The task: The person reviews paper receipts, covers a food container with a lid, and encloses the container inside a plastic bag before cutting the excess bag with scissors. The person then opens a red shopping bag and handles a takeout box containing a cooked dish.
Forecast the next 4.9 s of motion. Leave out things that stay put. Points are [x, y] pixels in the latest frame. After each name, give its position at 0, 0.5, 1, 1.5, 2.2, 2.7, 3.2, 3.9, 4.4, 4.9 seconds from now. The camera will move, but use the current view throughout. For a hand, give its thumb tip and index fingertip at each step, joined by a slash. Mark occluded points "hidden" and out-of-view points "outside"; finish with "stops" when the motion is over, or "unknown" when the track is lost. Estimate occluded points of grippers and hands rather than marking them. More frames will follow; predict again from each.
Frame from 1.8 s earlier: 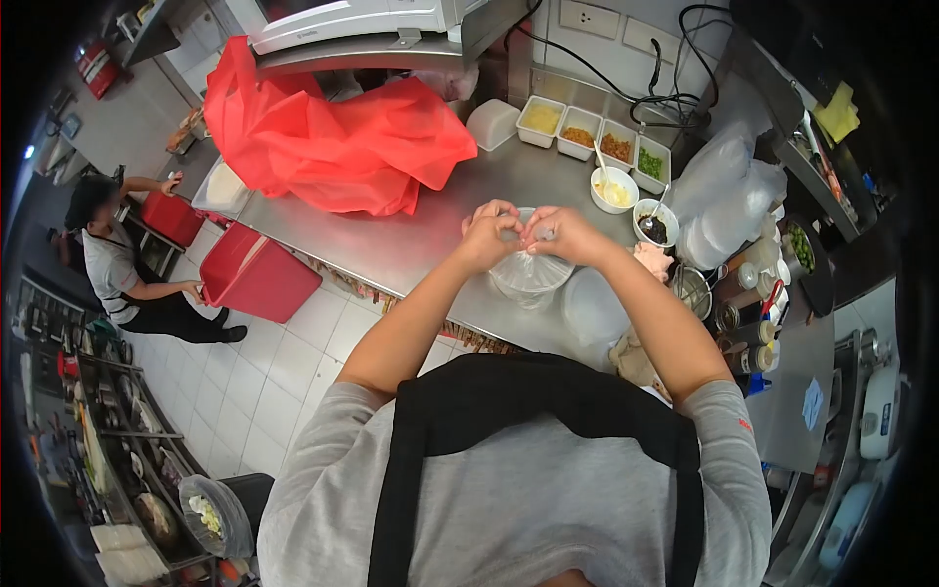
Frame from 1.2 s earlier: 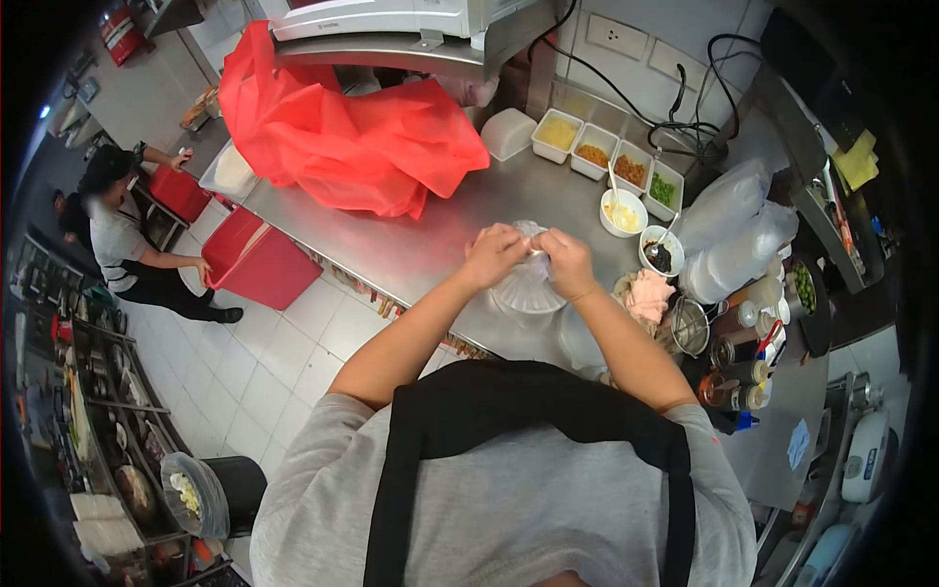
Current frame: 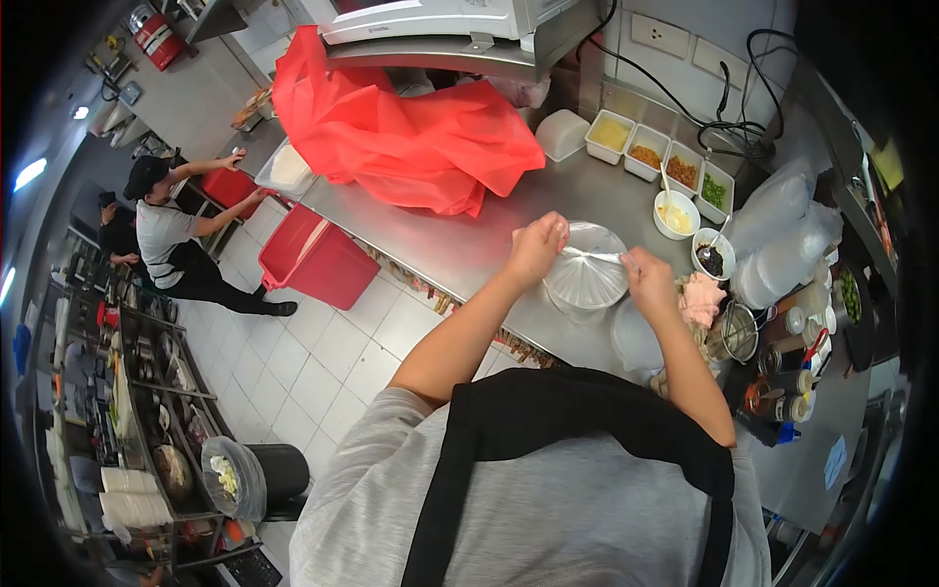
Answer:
red-handled scissors: [814, 348] [814, 348] [814, 348] [814, 348] [814, 348] [814, 348] [820, 348] [766, 345] [655, 310] [657, 320]
left hand: [559, 224]/[562, 237] [534, 264]/[534, 245] [583, 250]/[585, 254] [581, 251]/[584, 261] [505, 301]/[506, 273] [594, 285]/[587, 244] [605, 281]/[608, 255] [580, 250]/[586, 242] [574, 245]/[589, 238] [573, 241]/[587, 235]
right hand: [623, 256]/[631, 260] [638, 269]/[644, 241] [609, 263]/[615, 273] [597, 205]/[598, 229] [752, 252]/[741, 246] [845, 397]/[843, 395] [820, 363]/[838, 338] [785, 369]/[790, 351] [654, 340]/[660, 332] [663, 330]/[675, 313]

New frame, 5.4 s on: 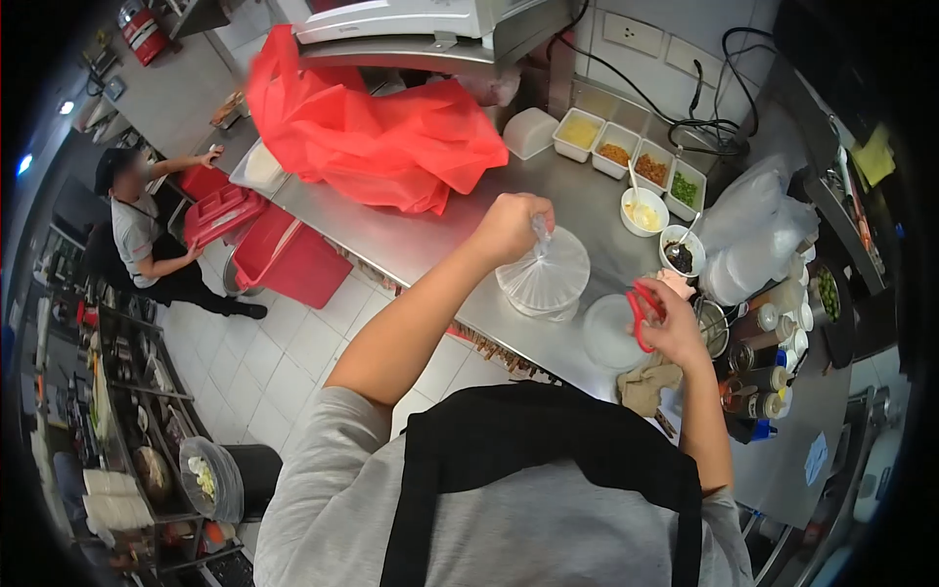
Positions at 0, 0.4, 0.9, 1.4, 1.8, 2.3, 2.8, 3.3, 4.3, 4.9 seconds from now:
food tub wrapped in clear plastic bag: [543, 273] [540, 280] [541, 280] [541, 279] [542, 271] [542, 271] [542, 271] [542, 271] [544, 269] [561, 205]
red-handled scissors: [641, 311] [576, 272] [579, 275] [576, 268] [701, 310] [793, 480] [809, 413] [791, 335] [797, 356] hidden
scrap of clear plastic: hidden hidden hidden [549, 231] [491, 327] [628, 437] [614, 437] [600, 436] hidden hidden
left hand: [530, 228]/[548, 221] [540, 232]/[553, 227] [540, 232]/[553, 229] [542, 226]/[555, 224] [509, 330]/[523, 333] [612, 449]/[615, 446] [566, 422]/[562, 415] [592, 452]/[601, 444] [534, 309]/[510, 245] [529, 211]/[521, 174]
right hand: [636, 322]/[639, 284] [580, 297]/[579, 251] [581, 300]/[585, 250] [583, 288]/[582, 253] [716, 342]/[712, 305] [792, 508]/[800, 492] [814, 423]/[815, 415] [793, 324]/[795, 315] [730, 372]/[731, 365] [606, 366]/[606, 360]

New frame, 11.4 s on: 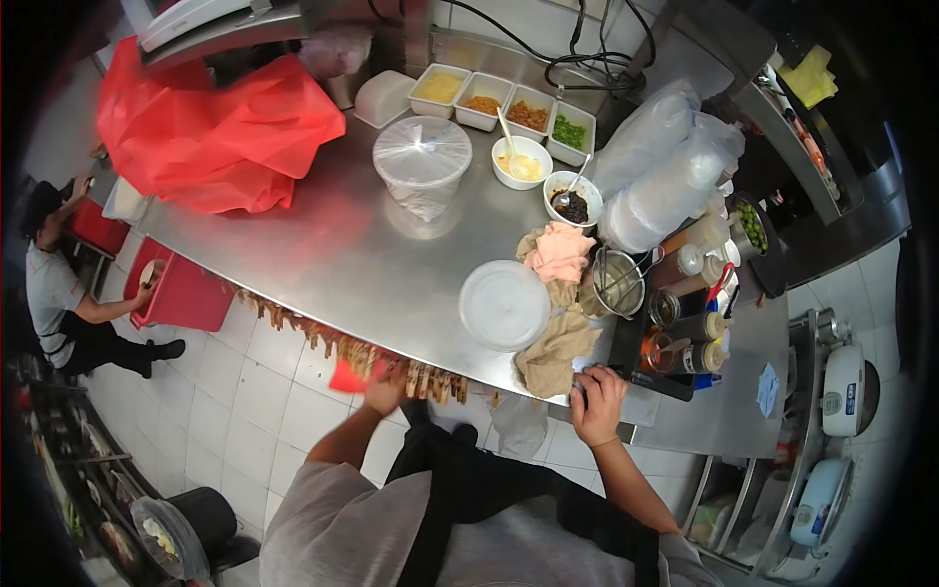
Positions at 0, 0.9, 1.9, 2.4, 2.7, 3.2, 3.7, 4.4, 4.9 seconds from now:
red shopping bag: [357, 376] [312, 526] [509, 504] [462, 477] [495, 468] [500, 501] [511, 506] outside [440, 470]
right hand: [575, 392]/[580, 377] [474, 456]/[465, 435] [527, 424]/[513, 401] [518, 462]/[529, 396] [539, 456]/[536, 435] [554, 474]/[552, 462] [496, 393]/[498, 395] outside [555, 367]/[560, 356]

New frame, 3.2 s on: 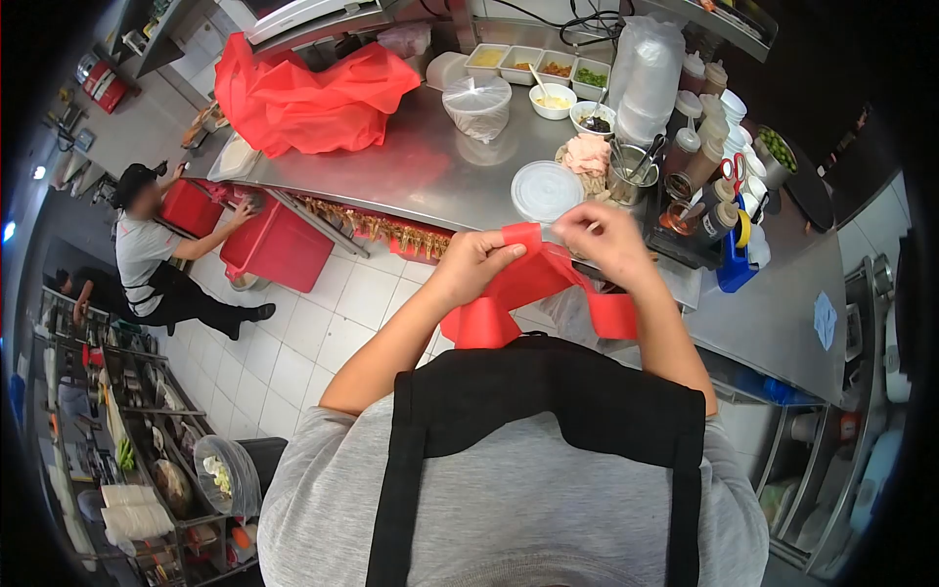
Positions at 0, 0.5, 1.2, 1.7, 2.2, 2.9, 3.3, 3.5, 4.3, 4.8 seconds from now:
red shopping bag: [528, 282] [536, 271] [456, 278] [477, 217] [494, 227] [526, 238] [585, 218] [595, 213] [506, 244] [283, 132]
left hand: [520, 251]/[524, 243] [496, 299]/[497, 297] [433, 196]/[397, 170] [430, 257]/[425, 221] [422, 262]/[413, 220] [430, 238]/[402, 208] [462, 241]/[478, 155] [468, 211]/[451, 172] [400, 271]/[383, 223] [248, 230]/[216, 215]
right hand: [564, 235]/[563, 232] [518, 187]/[519, 190] [391, 163]/[405, 128] [549, 155]/[549, 145] [594, 157]/[590, 142] [628, 234]/[599, 156] [739, 189]/[764, 133] [721, 218]/[718, 169] [646, 223]/[613, 187] [537, 205]/[509, 167]

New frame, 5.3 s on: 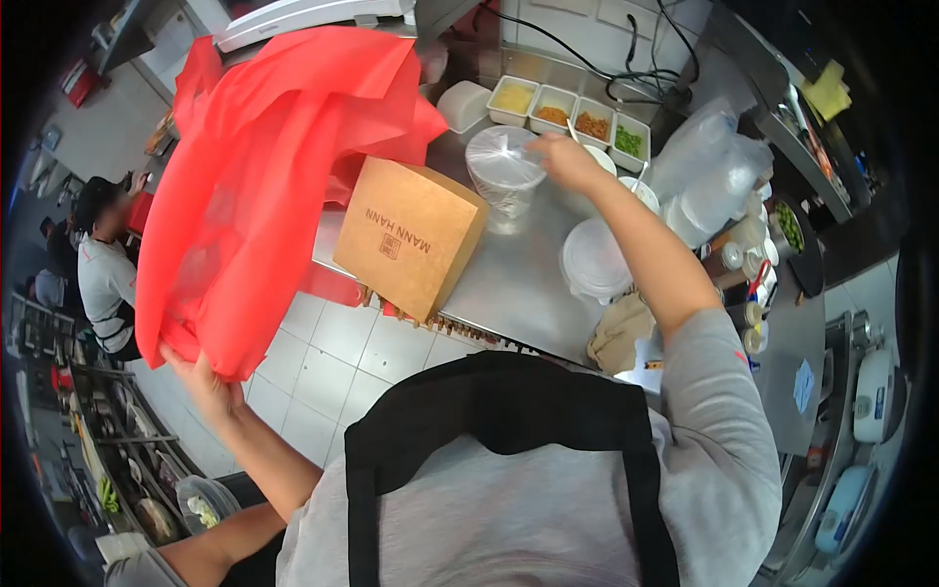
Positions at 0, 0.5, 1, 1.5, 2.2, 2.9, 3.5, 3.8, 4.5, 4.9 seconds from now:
food tub wrapped in clear plastic bag: [505, 167] [506, 166] [516, 157] [548, 201] [524, 244] [536, 214] [536, 214] [536, 214] [536, 214] hidden
red shopping bag: [249, 213] [259, 326] [471, 326] [535, 288] [521, 295] [529, 281] stops
brown cardboard takeout box with food: [409, 238] [409, 238] [409, 238] [409, 238] [409, 238] [409, 238] [368, 254] [358, 267] [369, 296] [541, 201]
left hand: [210, 330]/[160, 310] [234, 448]/[174, 438] [405, 406]/[347, 361] [478, 334]/[433, 296] [516, 350]/[465, 310] [398, 324]/[410, 317] [361, 328]/[338, 322] [326, 318]/[324, 311] [275, 318]/[299, 294] [454, 147]/[475, 146]
right hand: [542, 165]/[527, 154] [513, 157]/[503, 151] [521, 141]/[511, 132] [571, 133]/[574, 110] [531, 224]/[528, 209] [451, 151]/[451, 165] [423, 227]/[434, 240] [411, 191]/[413, 193] [451, 261]/[432, 268] [617, 226]/[596, 216]

